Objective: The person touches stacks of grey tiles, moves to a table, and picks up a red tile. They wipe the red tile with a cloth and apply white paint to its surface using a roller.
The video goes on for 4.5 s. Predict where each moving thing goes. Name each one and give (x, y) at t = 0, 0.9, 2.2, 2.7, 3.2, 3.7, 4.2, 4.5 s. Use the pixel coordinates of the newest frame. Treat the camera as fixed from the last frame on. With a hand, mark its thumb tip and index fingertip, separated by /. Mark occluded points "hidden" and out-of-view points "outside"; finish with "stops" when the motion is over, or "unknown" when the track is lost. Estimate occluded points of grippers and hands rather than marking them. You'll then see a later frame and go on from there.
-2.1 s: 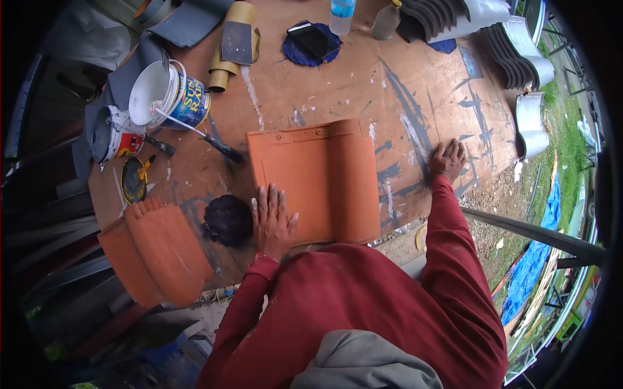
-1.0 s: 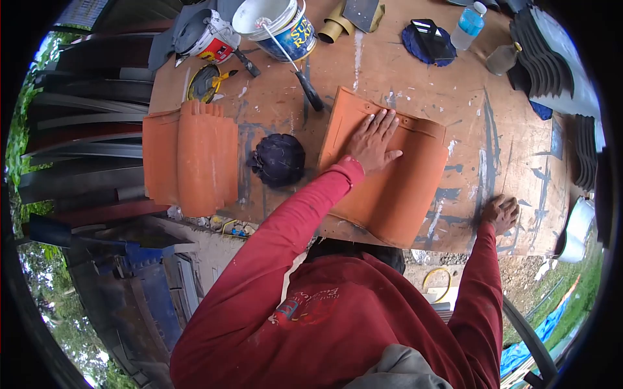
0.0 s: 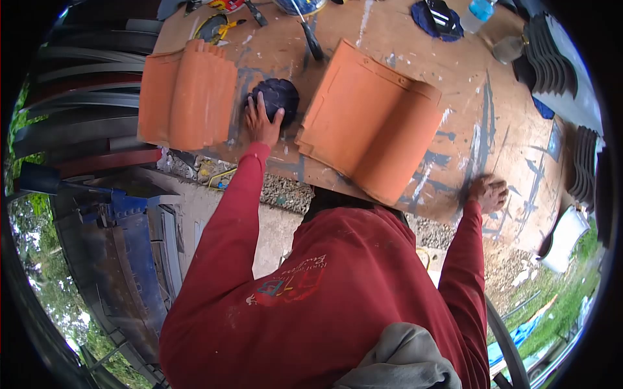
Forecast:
dark navy cloth pad: (274, 102) (289, 141) (305, 148) (257, 132) (251, 129) (254, 132) stops
left hand: (280, 108)/(262, 91) (290, 146)/(279, 135) (306, 157)/(303, 141) (254, 131)/(235, 114) (257, 137)/(250, 119) (250, 133)/(243, 116) stops
right hand: (492, 171)/(505, 180) (493, 173)/(506, 180) (432, 195)/(445, 188) (370, 194)/(378, 164) (373, 164)/(392, 142) (290, 45)/(307, 23) (291, 55)/(302, 48) (263, 44)/(281, 36)

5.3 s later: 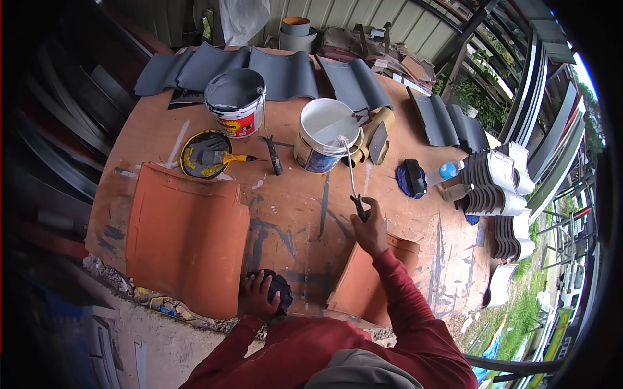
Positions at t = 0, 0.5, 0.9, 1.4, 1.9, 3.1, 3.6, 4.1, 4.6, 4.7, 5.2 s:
dark navy cloth pad: (273, 292) (274, 291) (275, 292) (273, 293) (275, 293) (275, 297) (287, 302) (283, 295) (292, 303) (292, 303) (278, 297)
small paint roller with black handle: (351, 180) (347, 138) (333, 127) (332, 127) (339, 154) (341, 144) (372, 161) (417, 289) (434, 287) (431, 291) (433, 284)
left hand: (277, 292)/(269, 275) (279, 292)/(271, 275) (279, 291)/(272, 274) (280, 291)/(272, 274) (278, 291)/(271, 275) (279, 291)/(273, 276) (287, 292)/(281, 278) (282, 290)/(278, 274) (374, 294)/(380, 277) (370, 320)/(376, 306) (287, 288)/(277, 278)
right hand: (356, 214)/(363, 202) (362, 150)/(359, 144) (343, 128)/(340, 124) (344, 128)/(343, 126) (364, 183)/(360, 166) (354, 170)/(356, 160) (371, 192)/(369, 185) (422, 316)/(417, 305) (438, 315)/(431, 305) (436, 317)/(428, 308) (435, 308)/(428, 300)

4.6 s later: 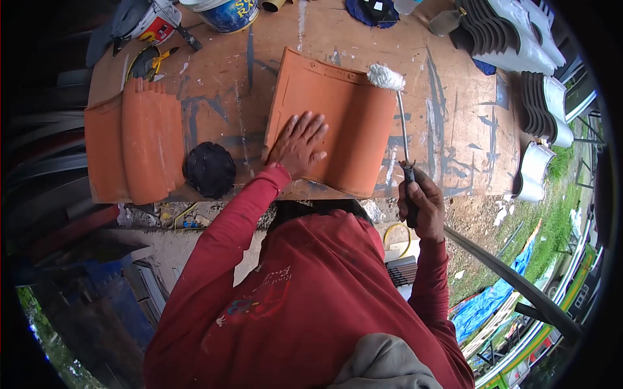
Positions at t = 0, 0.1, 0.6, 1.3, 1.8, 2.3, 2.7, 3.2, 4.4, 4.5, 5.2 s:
dark navy cloth pad: (209, 169) (209, 169) (206, 167) (343, 85) (335, 140) (341, 191) (229, 183) (225, 169) (229, 166) stops
small paint roller with black handle: (404, 131) (403, 139) (409, 129) (427, 147) (427, 141) (418, 139) (357, 123) (384, 122) (322, 92) (344, 103) (330, 96)
left hand: (322, 147)/(326, 122) (325, 185)/(333, 166) (224, 157)/(210, 148) (356, 92)/(354, 78) (343, 134)/(339, 125) (352, 210)/(353, 202) (221, 178)/(218, 176) (219, 156)/(214, 152) (219, 155)/(212, 150) (220, 156)/(213, 150) (218, 164)/(207, 156)
right hand: (413, 180)/(403, 162) (412, 184)/(402, 168) (418, 169)/(408, 156) (432, 187)/(424, 171) (434, 181)/(421, 167) (433, 180)/(425, 166) (386, 139)/(378, 131) (424, 137)/(414, 131) (341, 134)/(345, 120) (365, 142)/(367, 127) (369, 100)/(364, 92)

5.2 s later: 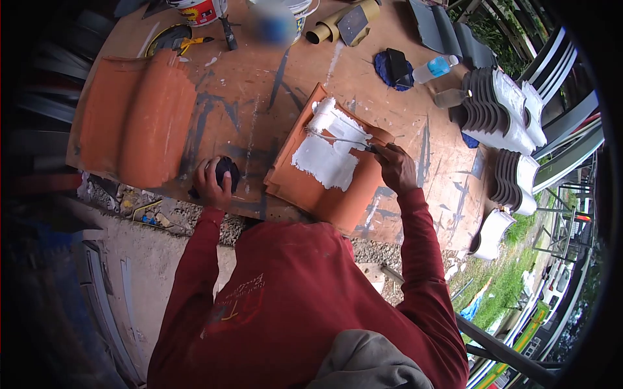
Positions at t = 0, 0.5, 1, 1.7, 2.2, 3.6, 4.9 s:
dark navy cloth pad: (223, 175) (209, 170) (209, 170) (209, 170) (215, 168) stops
small paint roller with black handle: (347, 140) (370, 152) (392, 160) (399, 165) (344, 147) (360, 199) (381, 193)
left hand: (222, 170)/(214, 159) (254, 274)/(253, 271) (256, 272)/(255, 270) (245, 270)/(245, 267) (220, 157)/(219, 145) stops
right hand: (378, 153)/(376, 145) (391, 158)/(387, 151) (423, 167)/(418, 162) (431, 171)/(427, 168) (379, 153)/(374, 148) (369, 238)/(368, 227) (364, 219)/(364, 215)

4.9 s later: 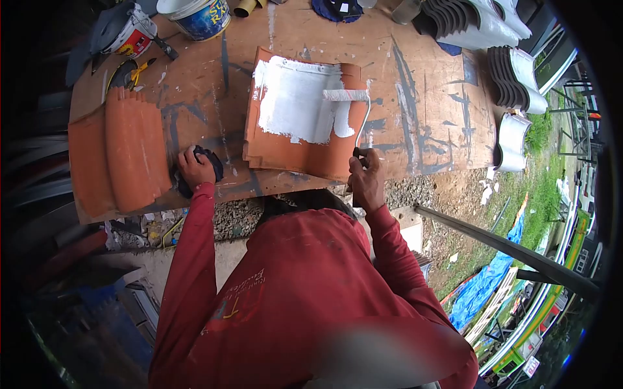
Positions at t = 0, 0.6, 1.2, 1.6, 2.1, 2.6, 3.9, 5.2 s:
small paint roller with black handle: (363, 124) (369, 172) (299, 142) (359, 146) (358, 149) (331, 145) (298, 155) (283, 146)
right hand: (354, 158)/(355, 154) (368, 206)/(367, 199) (325, 156)/(325, 155) (389, 157)/(388, 158) (381, 156)/(386, 156) (357, 155)/(353, 155) (324, 171)/(322, 168) (299, 172)/(293, 175)

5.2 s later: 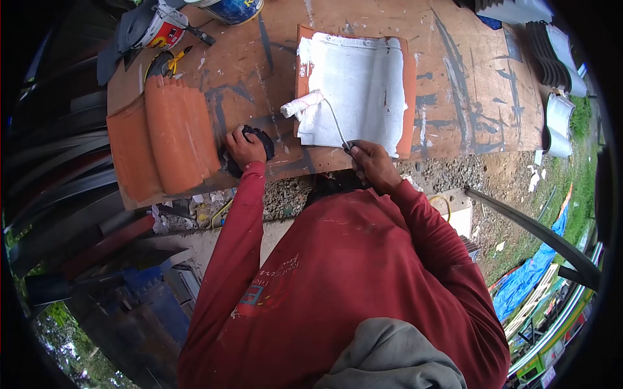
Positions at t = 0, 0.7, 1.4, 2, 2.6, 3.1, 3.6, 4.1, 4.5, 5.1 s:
small paint roller with black handle: (336, 122) (354, 131) (340, 92) (376, 94) (370, 63) (335, 57) (410, 70) (363, 86) (379, 81) (356, 27)
right hand: (354, 147)/(347, 151) (380, 148)/(379, 148) (374, 101)/(373, 100) (402, 96)/(402, 95) (398, 62)/(398, 64) (368, 59)/(376, 66) (442, 74)/(444, 78) (392, 93)/(395, 95) (407, 83)/(410, 83) (386, 22)/(389, 28)

